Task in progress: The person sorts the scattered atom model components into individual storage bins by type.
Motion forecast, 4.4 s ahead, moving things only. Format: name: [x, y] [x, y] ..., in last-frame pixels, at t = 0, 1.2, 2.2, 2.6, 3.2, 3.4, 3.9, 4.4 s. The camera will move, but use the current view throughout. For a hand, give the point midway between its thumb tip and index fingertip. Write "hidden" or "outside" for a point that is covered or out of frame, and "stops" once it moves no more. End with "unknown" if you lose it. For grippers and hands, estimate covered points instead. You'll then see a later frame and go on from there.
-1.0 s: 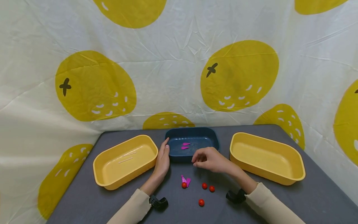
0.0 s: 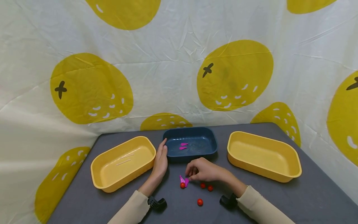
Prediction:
magenta teardrop-shaped model piece: [187, 181] [188, 183] [188, 181] [189, 179] [189, 175] [189, 174] [190, 170] [190, 164]
right hand: [191, 178] [193, 183] [195, 180] [194, 178] [194, 174] [194, 173] [194, 170] [195, 164]

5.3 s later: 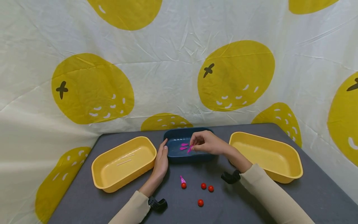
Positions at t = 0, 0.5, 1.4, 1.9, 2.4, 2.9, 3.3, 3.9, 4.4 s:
magenta teardrop-shaped model piece: [189, 150] [188, 143] [186, 135] [186, 133] [189, 135] [191, 141] stops
right hand: [195, 149] [192, 143] [190, 134] [191, 132] [195, 135] [197, 140] stops

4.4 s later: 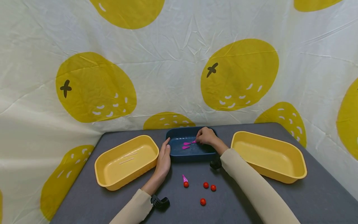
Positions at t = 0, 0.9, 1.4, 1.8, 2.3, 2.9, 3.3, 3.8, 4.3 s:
right hand: [200, 141] [198, 137] [194, 143] [191, 153] [189, 168] [188, 176] [187, 178] [192, 179] [194, 176]

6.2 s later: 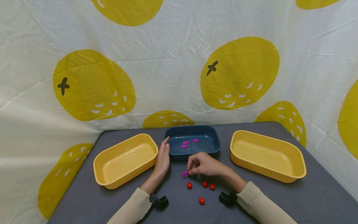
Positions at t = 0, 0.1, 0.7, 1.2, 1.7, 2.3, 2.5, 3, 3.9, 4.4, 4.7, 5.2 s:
magenta teardrop-shaped model piece: [185, 174] [185, 172] [186, 167] [188, 160] [188, 151] [189, 140] [189, 136] [190, 133] [191, 140] [192, 143] stops
right hand: [192, 174] [192, 172] [194, 168] [196, 161] [196, 151] [197, 140] [197, 136] [197, 132] [198, 139] [198, 142] [198, 140] [199, 143]

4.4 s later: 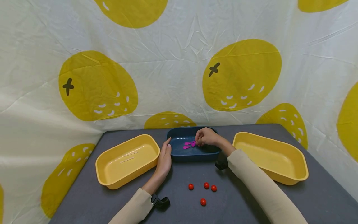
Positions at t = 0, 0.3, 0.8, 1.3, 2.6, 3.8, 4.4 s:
right hand: [200, 143] [200, 141] [201, 144] [202, 144] [202, 140] [241, 142] [278, 137]

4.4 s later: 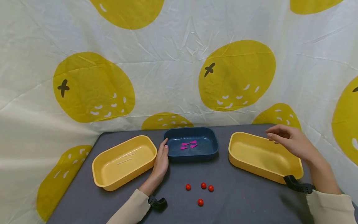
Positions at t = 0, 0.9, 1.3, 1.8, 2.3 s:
right hand: [273, 135] [296, 141] [292, 144] [286, 143] [287, 143]

